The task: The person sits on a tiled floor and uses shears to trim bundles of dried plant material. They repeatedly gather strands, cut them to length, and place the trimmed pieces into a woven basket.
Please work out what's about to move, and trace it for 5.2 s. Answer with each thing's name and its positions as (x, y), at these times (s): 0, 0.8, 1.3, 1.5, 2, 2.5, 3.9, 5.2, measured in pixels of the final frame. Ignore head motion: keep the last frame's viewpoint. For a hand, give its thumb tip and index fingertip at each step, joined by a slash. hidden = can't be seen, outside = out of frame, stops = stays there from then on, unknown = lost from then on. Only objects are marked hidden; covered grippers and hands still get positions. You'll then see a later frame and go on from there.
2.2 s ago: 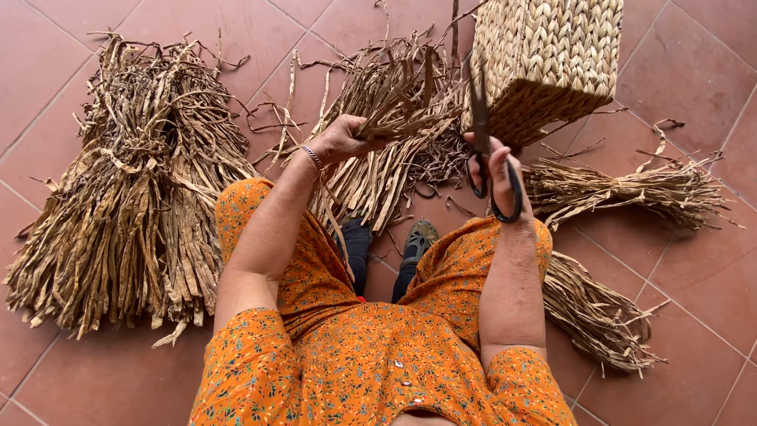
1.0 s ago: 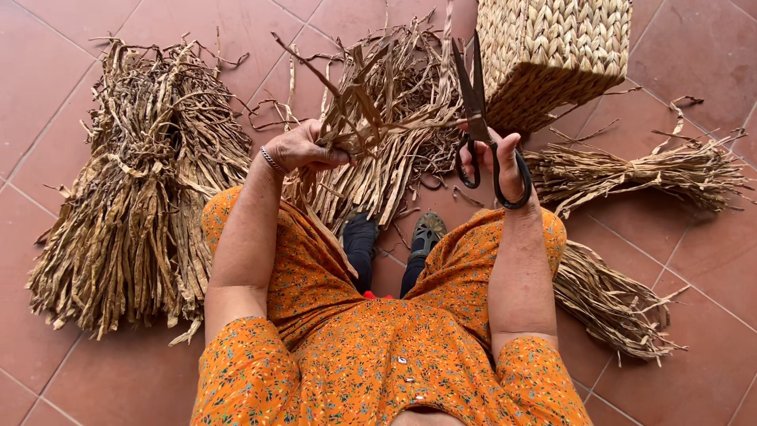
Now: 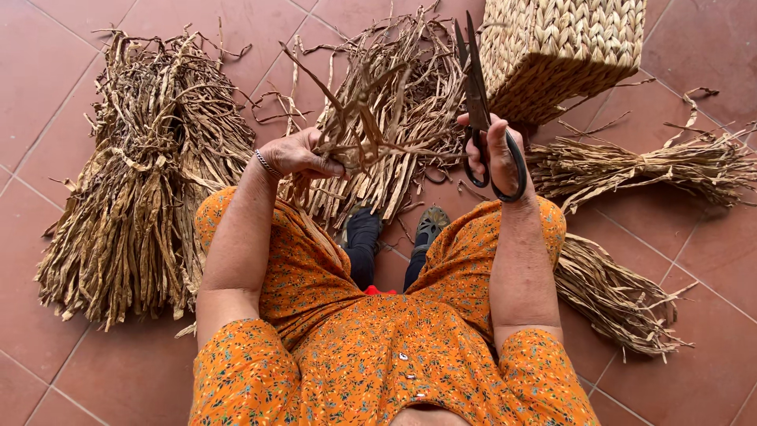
black-handled metal shears: (480, 118) (449, 127) (506, 101) (534, 67) (586, 31) (557, 41) hidden hidden
handful of dried plant strands: (337, 140) (335, 110) (343, 100) (347, 93) (378, 90) (362, 71) (587, 321) (574, 277)
left hand: (339, 173)/(338, 172) (348, 131)/(352, 138) (360, 113)/(366, 125) (367, 102)/(370, 110) (401, 113)/(397, 107) (383, 77)/(386, 83) (503, 155)/(506, 134) (343, 131)/(339, 124)
right hand: (503, 124)/(462, 121) (460, 143)/(434, 121) (497, 103)/(482, 108) (516, 87)/(544, 71) (595, 21)/(610, 4) (559, 27)/(572, 30) (599, 291)/(585, 285) (557, 250)/(554, 267)

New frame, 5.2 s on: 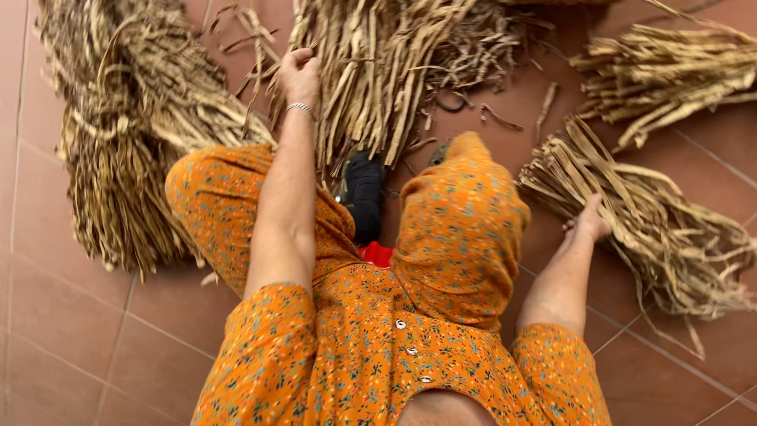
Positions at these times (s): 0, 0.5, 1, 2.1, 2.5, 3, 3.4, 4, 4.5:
handful of long dried plant strands: hidden hidden hidden (489, 57) (491, 57) (476, 46) (470, 65) (472, 36) outside
left hand: (316, 53)/(310, 43) (422, 74)/(410, 48) (422, 40)/(426, 19) (405, 66)/(393, 61) (398, 81)/(385, 70) (377, 51)/(377, 40) (414, 96)/(394, 89) (414, 40)/(418, 41) (424, 23)/(419, 7)
right hand: (600, 186)/(592, 204) (584, 207)/(563, 220) (553, 174)/(546, 187) (472, 65)/(475, 61) (471, 76)/(471, 72) (459, 58)/(459, 54) (457, 75)/(458, 74) (459, 36)/(458, 39) outside

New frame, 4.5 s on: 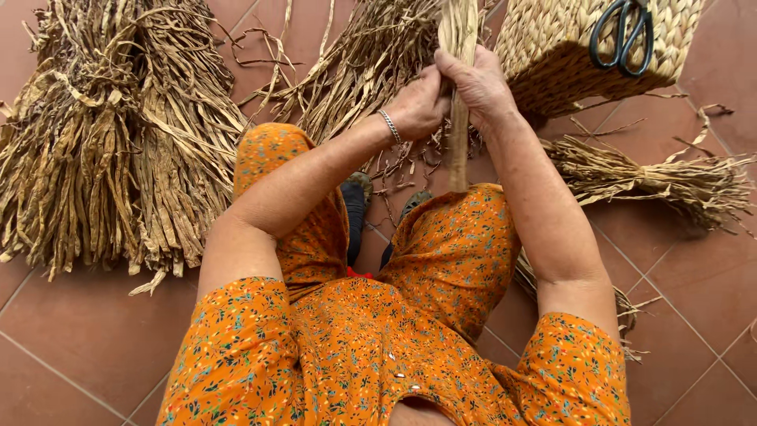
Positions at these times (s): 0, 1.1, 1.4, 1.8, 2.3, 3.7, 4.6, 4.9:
handful of long dried plant strands: (459, 65) (427, 98) (428, 108) (423, 104) (413, 101) (359, 133) (370, 135) (366, 132)
left hand: (448, 95)/(443, 84) (382, 129)/(382, 127) (360, 123)/(367, 106) (337, 105)/(360, 90) (388, 117)/(383, 98) (363, 106)/(369, 113) (387, 127)/(392, 137) (378, 116)/(384, 115)
right hand: (443, 48)/(444, 51) (422, 68)/(417, 74) (443, 70)/(436, 73) (410, 92)/(397, 96) (394, 118)/(394, 115) (410, 182)/(415, 176) (393, 177)/(401, 180) (408, 180)/(413, 174)

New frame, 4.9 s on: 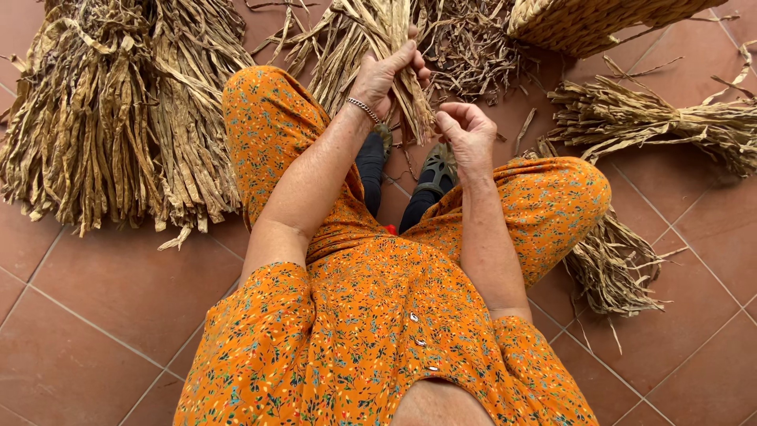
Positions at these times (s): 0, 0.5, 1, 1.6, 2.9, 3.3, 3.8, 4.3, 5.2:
handful of long dried plant strands: (396, 62) (421, 94) (404, 76) (388, 62) (387, 59) (371, 54) (358, 54) (411, 73) (442, 101)
left hand: (410, 42)/(416, 41) (443, 113)/(436, 94) (422, 86)/(424, 80) (393, 33)/(407, 29) (410, 52)/(411, 57) (388, 38)/(388, 46) (374, 29)/(378, 40) (432, 74)/(439, 75) (440, 152)/(431, 147)
right hand: (440, 114)/(445, 108) (424, 86)/(435, 78) (517, 59)/(542, 51) (438, 109)/(437, 107) (508, 93)/(506, 96) (535, 95)/(530, 98) (528, 106)/(528, 106) (445, 108)/(444, 104) (439, 97)/(431, 85)

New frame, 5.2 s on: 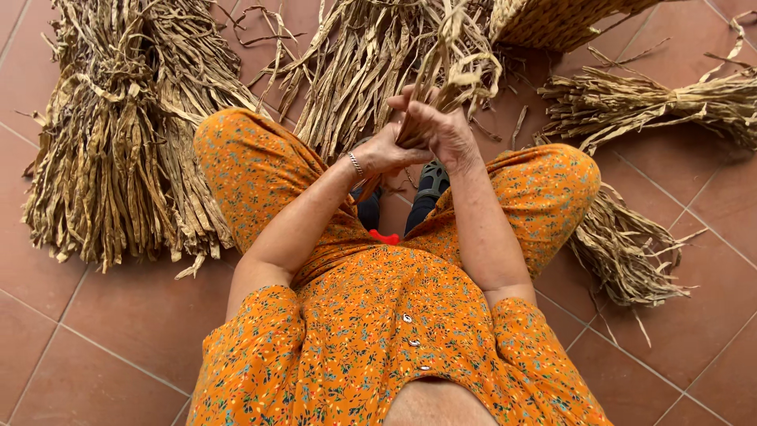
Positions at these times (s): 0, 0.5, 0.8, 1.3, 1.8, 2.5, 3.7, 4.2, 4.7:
handful of long dried plant strands: (426, 106) (462, 104) (473, 108) (498, 103) (510, 99) (487, 97) outside outside outside
left hand: (430, 156)/(422, 153) (404, 176)/(396, 178) (394, 165)/(394, 159) (393, 150)/(392, 151) (358, 117)/(364, 129) (424, 115)/(424, 44) outside outside outside
right hand: (420, 103)/(412, 93) (486, 67)/(477, 55) (546, 60)/(522, 64) (645, 49)/(608, 51) (645, 58)/(609, 62) (533, 56)/(491, 84) outside outside outside

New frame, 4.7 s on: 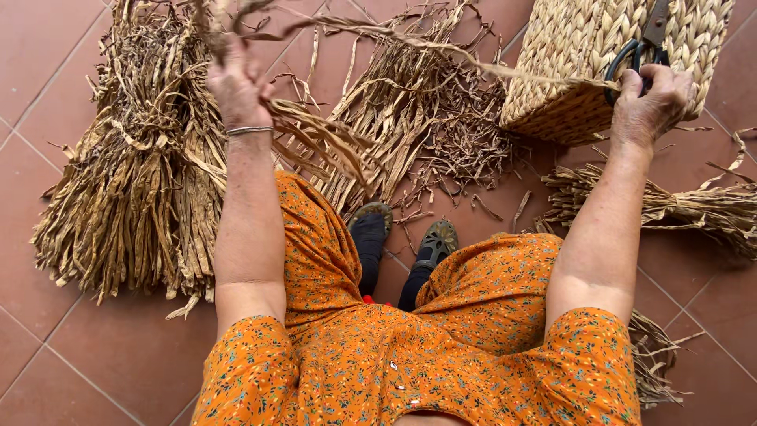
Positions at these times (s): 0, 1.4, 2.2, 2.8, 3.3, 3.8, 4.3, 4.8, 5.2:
black-handled metal shears: (648, 45) (616, 67) (668, 65) (471, 143) (482, 143) (465, 167) (446, 155) (451, 162) (493, 155)
handful of long dried plant strands: (246, 77) (290, 83) (316, 85) (336, 101) (357, 107) (336, 100) (352, 107) (352, 104) (347, 103)
left hand: (223, 39)/(241, 49) (283, 36)/(300, 51) (322, 50)/(331, 65) (349, 72)/(346, 93) (376, 88)/(381, 111) (343, 62)/(357, 90) (369, 85)/(375, 111) (366, 78)/(376, 106) (363, 82)/(368, 107)
right hand: (630, 85)/(641, 77) (629, 66)/(633, 62) (627, 66)/(665, 57) (505, 153)/(458, 122) (500, 153)/(461, 127) (485, 190)/(445, 154) (502, 163)/(416, 147) (468, 175)/(431, 159) (502, 182)/(468, 141)

